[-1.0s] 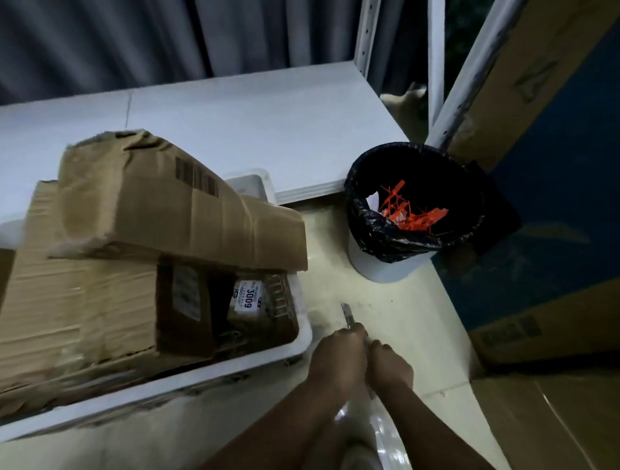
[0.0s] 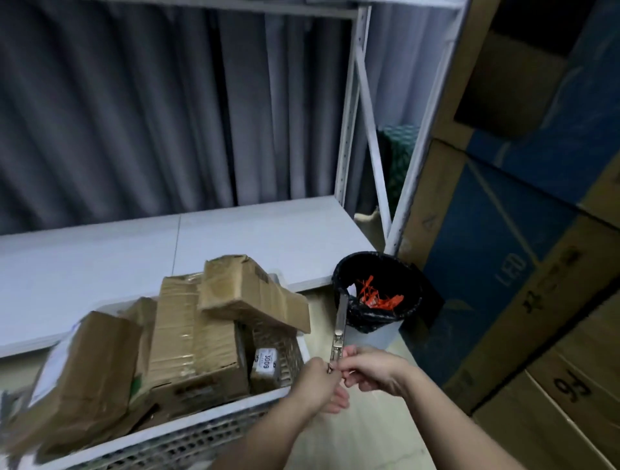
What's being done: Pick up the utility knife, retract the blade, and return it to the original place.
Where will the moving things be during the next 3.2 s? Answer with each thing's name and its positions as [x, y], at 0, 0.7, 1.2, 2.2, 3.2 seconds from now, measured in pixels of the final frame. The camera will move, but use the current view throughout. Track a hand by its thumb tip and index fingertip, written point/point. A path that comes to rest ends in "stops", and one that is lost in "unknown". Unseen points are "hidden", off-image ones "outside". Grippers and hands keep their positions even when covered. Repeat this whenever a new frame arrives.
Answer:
silver metal utility knife: [338, 334] [263, 302] [242, 318] [229, 299] [317, 265]
left hand: [339, 368]/[341, 378] [267, 352]/[272, 354] [223, 332]/[248, 364] [246, 334]/[259, 317] [313, 287]/[311, 268]
right hand: [328, 365]/[345, 361] [264, 285]/[246, 292] [241, 298]/[230, 311] [222, 313]/[218, 298] [312, 285]/[310, 283]

